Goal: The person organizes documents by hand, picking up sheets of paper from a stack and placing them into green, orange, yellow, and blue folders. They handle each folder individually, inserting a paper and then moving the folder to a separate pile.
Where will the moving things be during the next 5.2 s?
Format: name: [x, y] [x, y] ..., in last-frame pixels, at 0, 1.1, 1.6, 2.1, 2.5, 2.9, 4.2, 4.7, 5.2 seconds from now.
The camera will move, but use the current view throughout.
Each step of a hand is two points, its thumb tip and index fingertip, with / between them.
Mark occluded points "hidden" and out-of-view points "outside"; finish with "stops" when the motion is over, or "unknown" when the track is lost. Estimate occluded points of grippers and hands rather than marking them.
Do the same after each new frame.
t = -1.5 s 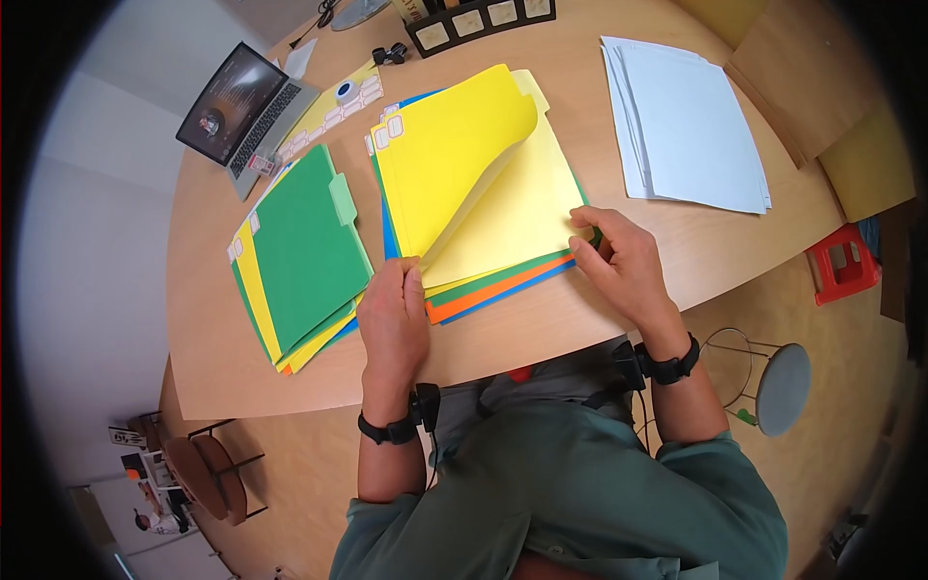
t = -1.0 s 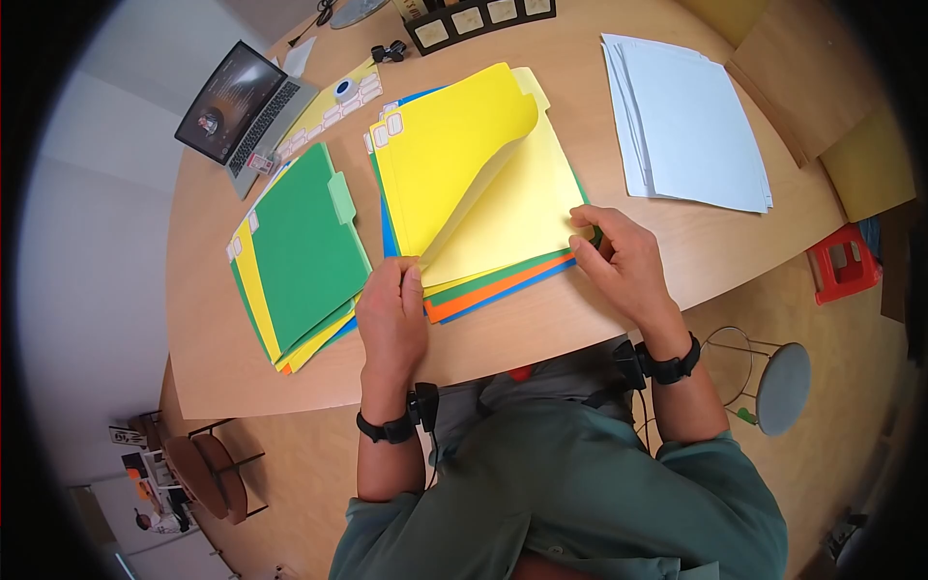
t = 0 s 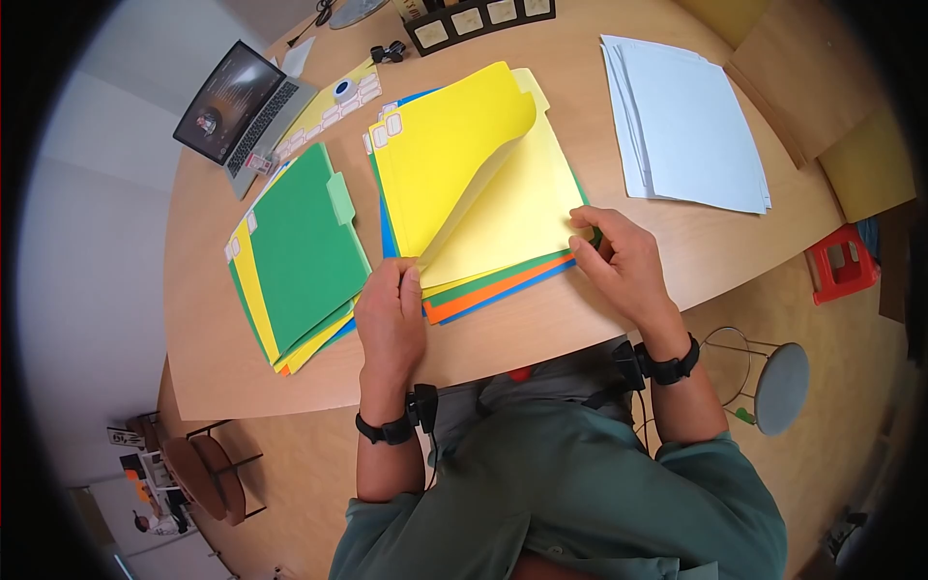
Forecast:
yellow file folder: [476, 180] [474, 180] [473, 180] [473, 180] [473, 180] [471, 178] [406, 185] [402, 199] [402, 208]

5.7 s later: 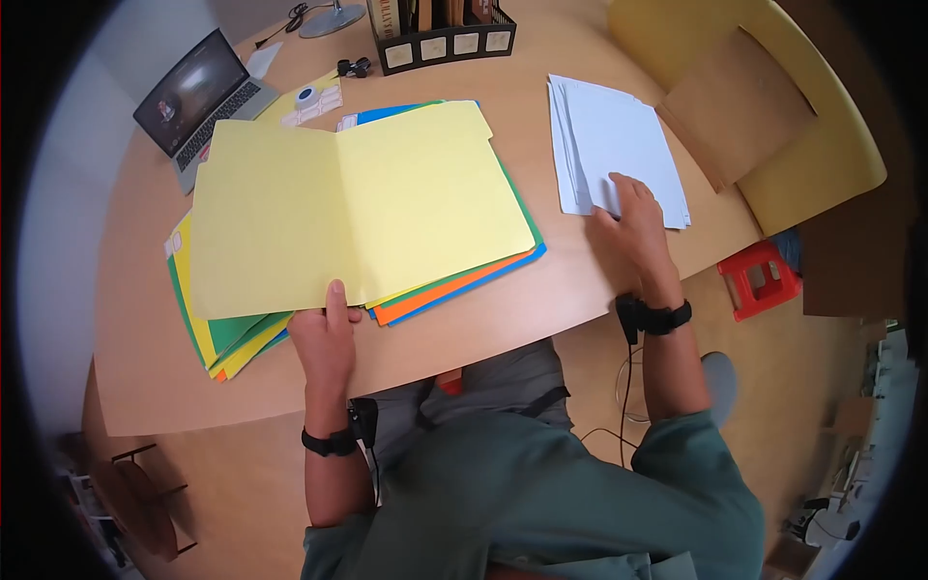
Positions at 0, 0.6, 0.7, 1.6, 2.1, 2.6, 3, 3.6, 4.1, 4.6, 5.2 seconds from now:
yellow file folder: [355, 215] [344, 213] [338, 215] [356, 179] [416, 192] [415, 195] [417, 201] [235, 208] [228, 269] stops
white paper sheets: [624, 149] [464, 154] [438, 186] [411, 218] hidden hidden hidden hidden hidden hidden hidden
left hand: [336, 281]/[346, 295] [337, 284]/[343, 295] [338, 286]/[344, 294] [338, 303]/[328, 268] [354, 303]/[339, 278] [353, 297]/[344, 282] [370, 286]/[371, 279] [190, 302]/[198, 293] [311, 304]/[299, 275] [403, 293]/[379, 250] [414, 274]/[389, 246]
right hand: [603, 206]/[615, 175] [480, 242]/[465, 219] [436, 256]/[423, 237] [450, 217]/[461, 195] [505, 214]/[509, 194] [502, 221]/[507, 198] [504, 222]/[507, 198] [498, 236]/[501, 209] [486, 262]/[499, 212] [488, 265]/[498, 215] [496, 250]/[506, 217]

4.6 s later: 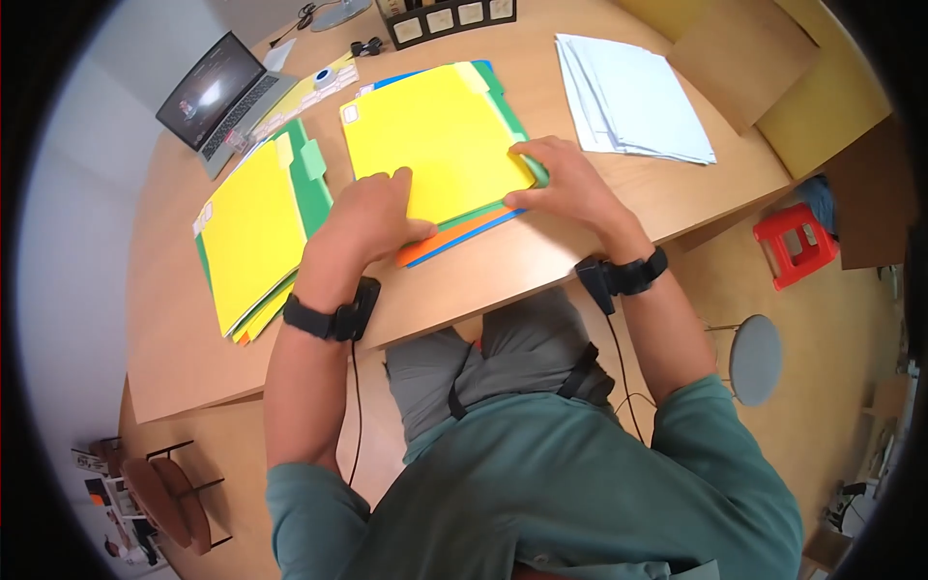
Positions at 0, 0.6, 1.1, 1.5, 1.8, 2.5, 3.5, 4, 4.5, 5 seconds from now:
yellow file folder: [432, 148] [431, 134] [437, 145] [437, 143] [436, 145] [438, 144] [439, 146] [433, 147] [424, 146] [357, 160]
white paper sheets: [641, 100] [641, 100] [641, 100] [639, 92] [638, 91] [642, 89] [641, 85] [639, 80] [507, 69] [423, 128]
left hand: [425, 231]/[399, 193] [434, 209]/[408, 187] [404, 187]/[401, 189] [414, 183]/[404, 188] [413, 178]/[401, 187] [414, 175]/[405, 190] [400, 179]/[395, 196] [393, 188]/[388, 199] [369, 186]/[364, 203] [339, 199]/[354, 217]
right hand: [510, 200]/[517, 152] [516, 179]/[525, 151] [617, 120]/[629, 90] [616, 138]/[638, 125] [611, 132]/[633, 129] [618, 126]/[632, 127] [635, 108]/[644, 121] [642, 115]/[649, 119] [502, 131]/[517, 127] [408, 191]/[422, 186]

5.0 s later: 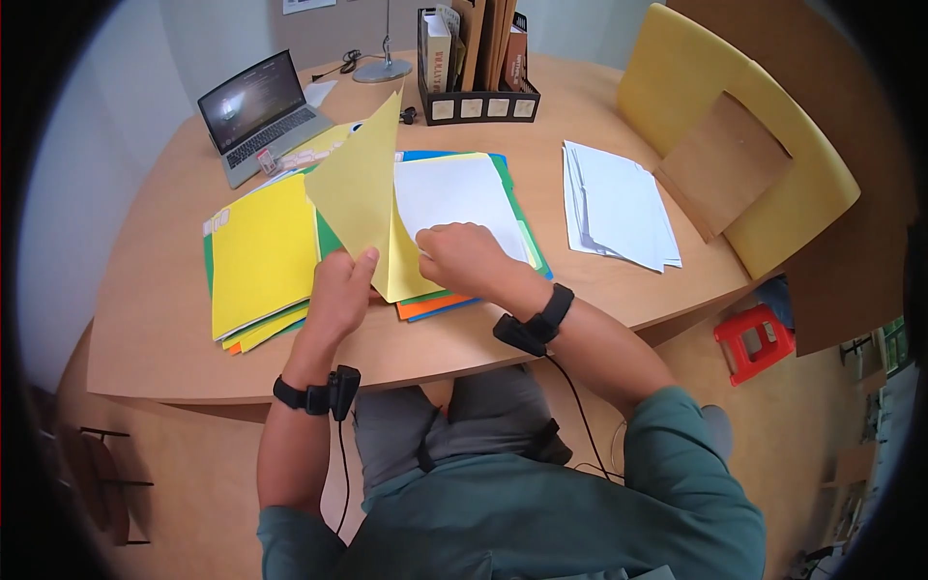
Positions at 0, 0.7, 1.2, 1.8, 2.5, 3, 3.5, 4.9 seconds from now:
yellow file folder: [384, 217] [390, 206] [414, 185] [450, 195] [444, 195] [445, 197] [450, 213] [461, 213]
white paper sheets: [457, 207] [463, 215] [468, 208] [497, 258] [497, 258] [497, 258] [497, 258] hidden
left hand: [370, 248]/[374, 266] [385, 247]/[380, 266] [399, 259]/[390, 257] [424, 282]/[411, 263] [427, 282]/[408, 259] [428, 288]/[411, 264] [427, 288]/[412, 270] [433, 286]/[417, 264]
right hand: [426, 256]/[437, 254] [414, 288]/[419, 268] [432, 246]/[430, 227] [520, 164]/[488, 176] [515, 174]/[492, 185] [513, 182]/[492, 187] [537, 210]/[528, 213] [483, 287]/[479, 262]

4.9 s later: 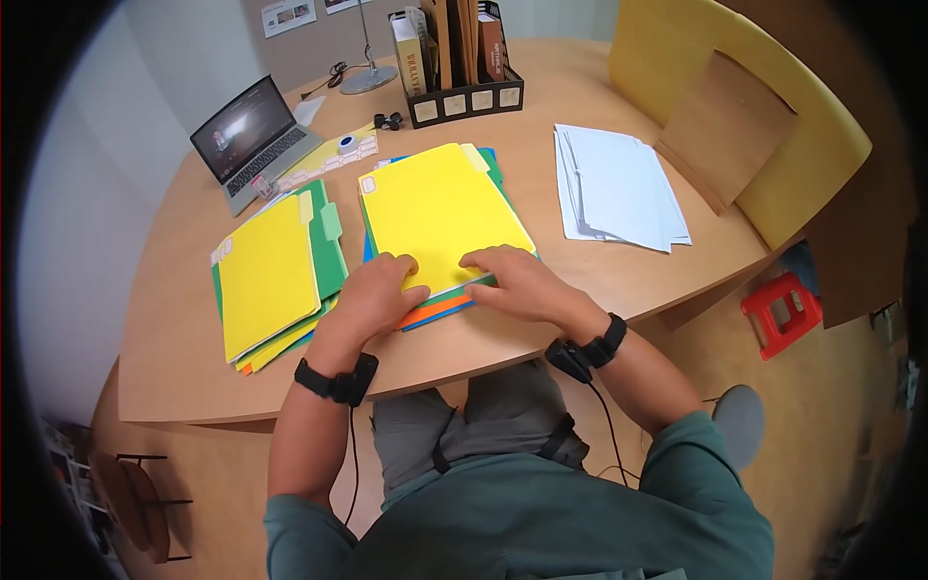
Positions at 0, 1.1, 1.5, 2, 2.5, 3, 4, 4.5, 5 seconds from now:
left hand: [423, 293]/[407, 272] [435, 282]/[420, 254] [444, 288]/[424, 257] [447, 290]/[427, 260] [447, 295]/[440, 261] [450, 295]/[451, 272] [453, 293]/[450, 272] [453, 290]/[450, 271] [457, 301]/[452, 266]

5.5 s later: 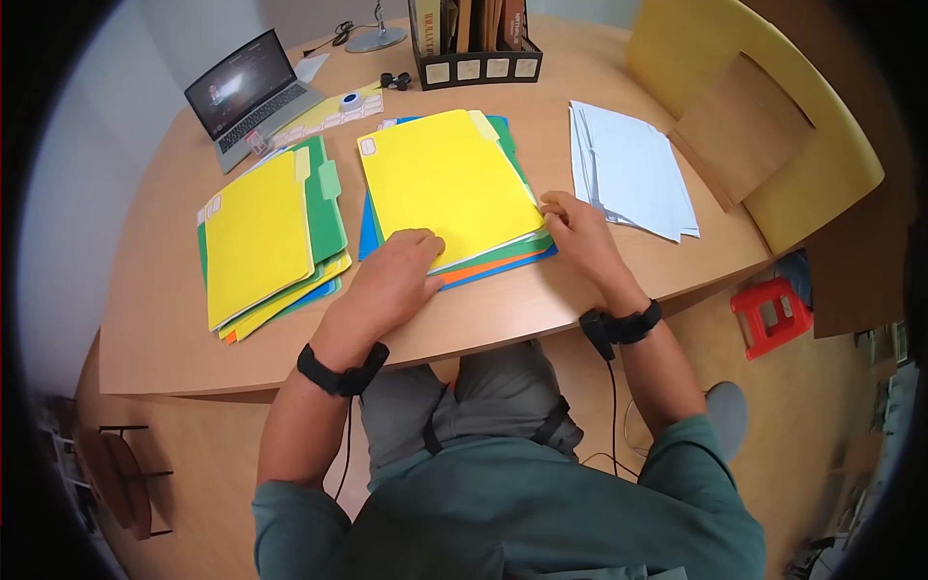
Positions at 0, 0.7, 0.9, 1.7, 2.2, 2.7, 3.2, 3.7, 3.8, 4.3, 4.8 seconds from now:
yellow file folder: [448, 186] [446, 187] [443, 187] [447, 191] [404, 192] [401, 238] [389, 240] [468, 244] [455, 248] [240, 212] [258, 223]
white paper sheets: hidden hidden hidden [481, 218] [470, 211] [486, 250] [484, 246] [430, 355] [419, 364] hidden hidden
left hand: [438, 281]/[435, 252] [435, 281]/[434, 251] [435, 282]/[434, 252] [414, 237]/[404, 247] [381, 225]/[376, 245] [335, 275]/[347, 275] [358, 303]/[366, 293] [385, 320]/[391, 304] [385, 320]/[396, 306] [197, 283]/[204, 277] [318, 265]/[308, 240]
right hand: [550, 214]/[545, 202] [555, 224]/[542, 194] [551, 223]/[539, 196] [582, 179]/[586, 150] [611, 198]/[617, 182] [547, 281]/[556, 244] [549, 281]/[559, 234] [546, 281]/[553, 235] [534, 286]/[542, 239] [502, 288]/[494, 264] [570, 254]/[566, 240]

